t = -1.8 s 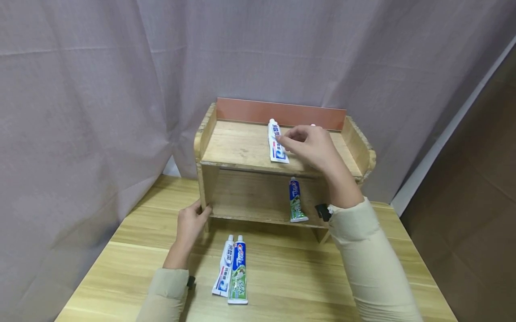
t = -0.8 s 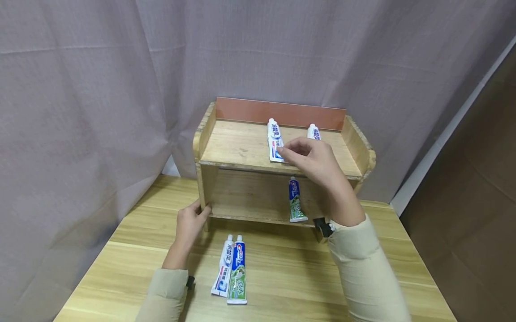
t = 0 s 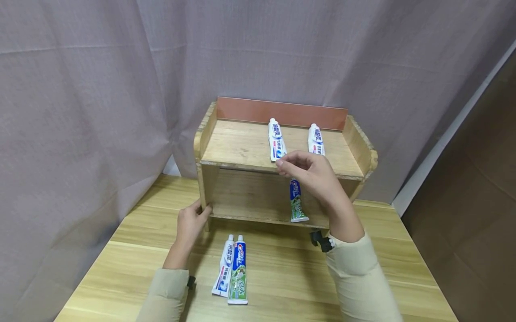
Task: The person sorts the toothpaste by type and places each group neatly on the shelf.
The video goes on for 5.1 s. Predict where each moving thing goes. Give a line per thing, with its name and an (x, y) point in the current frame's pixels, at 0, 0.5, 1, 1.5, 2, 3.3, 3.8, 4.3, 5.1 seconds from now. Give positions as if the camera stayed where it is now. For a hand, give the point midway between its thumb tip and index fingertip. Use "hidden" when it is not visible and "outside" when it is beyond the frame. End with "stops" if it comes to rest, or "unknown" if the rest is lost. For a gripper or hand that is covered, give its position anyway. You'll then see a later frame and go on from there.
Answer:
right hand: (287, 165) (283, 179) (280, 187) (277, 193) (274, 206) (266, 231) (256, 248) (254, 263) (249, 267)

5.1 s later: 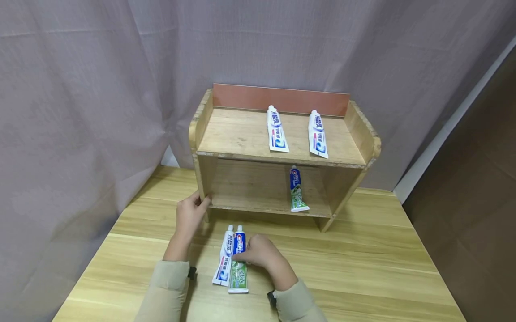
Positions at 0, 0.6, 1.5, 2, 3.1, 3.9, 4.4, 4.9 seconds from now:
blue and green Crest toothpaste tube: (239, 260) (241, 261) (248, 254) (249, 251) (253, 248) (254, 241) (254, 239) (256, 234)
right hand: (250, 258) (250, 259) (257, 252) (258, 248) (262, 244) (263, 238) (263, 235) (265, 230)

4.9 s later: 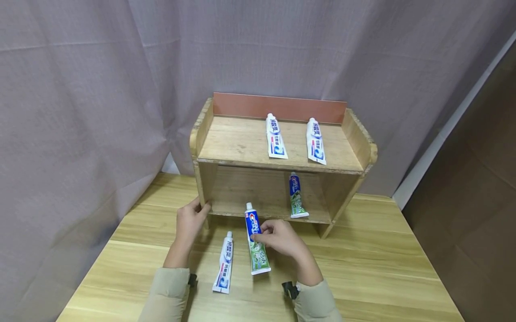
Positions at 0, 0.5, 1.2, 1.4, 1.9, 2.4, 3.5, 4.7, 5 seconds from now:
blue and green Crest toothpaste tube: (256, 240) (256, 234) (256, 233) (256, 232) (258, 227) (259, 222) (261, 209) (265, 197) (266, 196)
right hand: (265, 235) (265, 231) (265, 229) (265, 229) (267, 225) (268, 220) (271, 205) (275, 195) (275, 193)

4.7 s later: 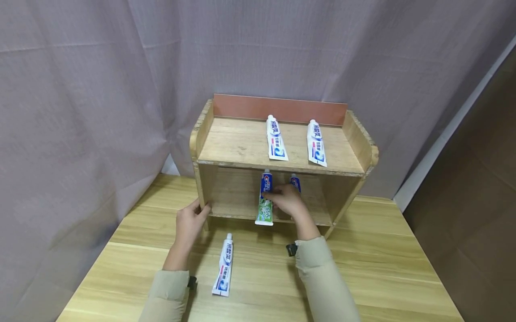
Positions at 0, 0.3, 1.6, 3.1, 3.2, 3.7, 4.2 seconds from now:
right hand: (275, 196) (275, 194) (277, 190) (277, 202) (277, 204) (279, 212) (280, 212)

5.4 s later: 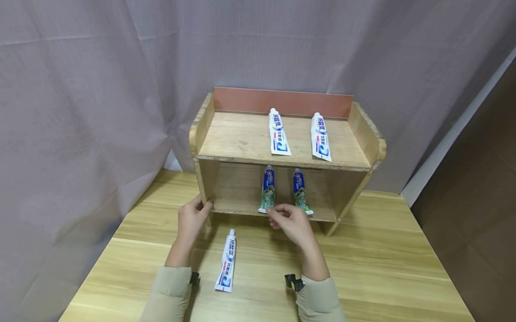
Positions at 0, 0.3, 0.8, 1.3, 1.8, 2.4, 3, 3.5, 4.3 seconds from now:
right hand: (277, 212) (271, 214) (258, 220) (249, 230) (243, 241) (240, 250) (235, 260) (236, 263) (240, 263)

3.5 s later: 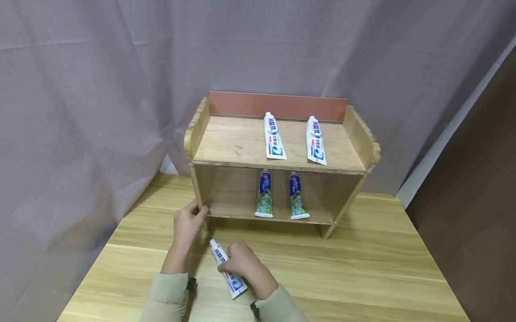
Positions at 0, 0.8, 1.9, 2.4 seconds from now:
white toothpaste tube with blue lettering: (227, 270) (229, 271) (239, 256) (242, 250)
right hand: (232, 267) (236, 268) (245, 251) (249, 244)

